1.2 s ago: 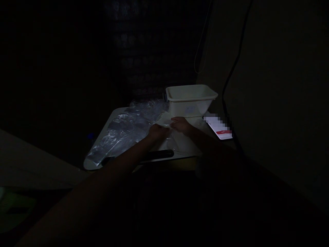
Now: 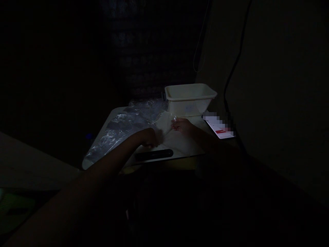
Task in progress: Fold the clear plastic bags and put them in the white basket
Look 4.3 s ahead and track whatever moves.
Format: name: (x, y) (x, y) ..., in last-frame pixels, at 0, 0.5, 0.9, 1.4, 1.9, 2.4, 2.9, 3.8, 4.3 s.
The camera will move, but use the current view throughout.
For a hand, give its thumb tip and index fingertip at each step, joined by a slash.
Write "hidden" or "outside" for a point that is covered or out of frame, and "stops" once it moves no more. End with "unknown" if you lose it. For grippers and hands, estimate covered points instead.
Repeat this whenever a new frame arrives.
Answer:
clear plastic bag: (172, 137) (171, 137) (172, 137) (172, 137) (173, 136) (177, 137) (180, 138) stops
left hand: (158, 146)/(155, 148) (157, 147)/(156, 149) (157, 147)/(154, 149) (166, 128)/(161, 141) (163, 140)/(159, 144) (165, 141)/(161, 141) (168, 146)/(166, 141) (172, 144)/(172, 135) (174, 148)/(172, 136)
right hand: (174, 126)/(173, 122) (173, 126)/(173, 123) (173, 127)/(173, 123) (173, 126)/(173, 122) (176, 125)/(175, 123) (183, 127)/(180, 125) (180, 123)/(181, 121) (181, 125)/(179, 121) (168, 130)/(169, 121)

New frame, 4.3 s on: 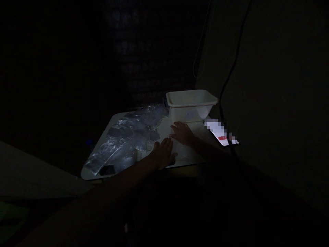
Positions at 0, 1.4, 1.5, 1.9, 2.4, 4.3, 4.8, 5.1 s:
clear plastic bag: (181, 145) (182, 145) (182, 145) (182, 145) (183, 145) (185, 135) (187, 134) (189, 133)
left hand: (177, 155)/(174, 143) (171, 139)/(175, 138) (172, 141)/(175, 138) (176, 151)/(175, 140) (177, 152)/(175, 141) (200, 151)/(196, 142) (202, 149)/(199, 141) (197, 141)/(194, 137)
right hand: (170, 136)/(171, 127) (171, 135)/(171, 127) (171, 135)/(171, 127) (170, 135)/(171, 127) (176, 131)/(179, 124) (198, 123)/(199, 121) unknown

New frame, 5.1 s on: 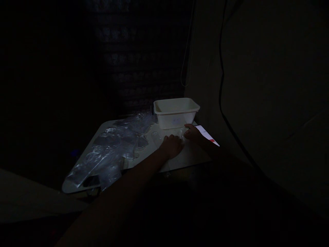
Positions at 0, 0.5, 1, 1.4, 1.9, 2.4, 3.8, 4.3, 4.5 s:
clear plastic bag: (176, 139) (173, 142) (172, 143) (172, 144) (171, 144) (168, 136) (165, 144) (168, 145) (168, 144)
left hand: (183, 146)/(181, 143) (168, 142)/(170, 135) (176, 152)/(173, 143) (166, 160)/(167, 142) (168, 166)/(174, 156) (159, 136)/(162, 139) (156, 150)/(156, 152) (158, 144)/(159, 139) (165, 151)/(162, 142)
right hand: (183, 129)/(182, 127) (178, 138)/(176, 136) (182, 140)/(184, 144) (185, 138)/(182, 139) (186, 139)/(182, 139) (183, 140)/(178, 138) (178, 143)/(179, 146) (177, 142)/(175, 146) (176, 141)/(176, 146)

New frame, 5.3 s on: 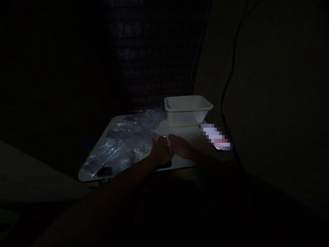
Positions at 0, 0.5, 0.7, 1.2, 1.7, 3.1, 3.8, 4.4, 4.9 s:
right hand: (169, 146)/(167, 138) (177, 143)/(176, 135) (176, 142)/(176, 135) (176, 142)/(177, 135) (180, 142)/(179, 136) (180, 140)/(179, 133) (174, 142)/(173, 135) stops

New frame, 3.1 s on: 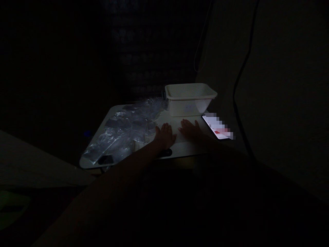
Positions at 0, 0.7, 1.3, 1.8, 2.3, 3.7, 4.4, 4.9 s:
right hand: (181, 129)/(180, 123) (174, 131)/(173, 125) (177, 131)/(176, 126) (177, 132)/(176, 125) (177, 131)/(176, 125) (187, 116)/(184, 114) (200, 109)/(188, 114) (185, 116)/(179, 120)

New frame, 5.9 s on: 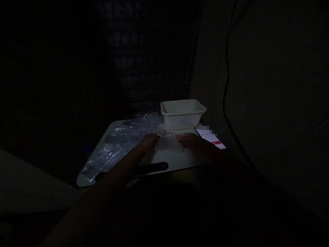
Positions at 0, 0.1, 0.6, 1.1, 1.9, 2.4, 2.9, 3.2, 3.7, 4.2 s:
clear plastic bag: (169, 141) (169, 141) (171, 142) (175, 142) (173, 147) stops
left hand: (161, 138)/(161, 138) (160, 138)/(160, 138) (158, 141)/(161, 138) (166, 142)/(167, 138) (171, 149)/(168, 141) stops

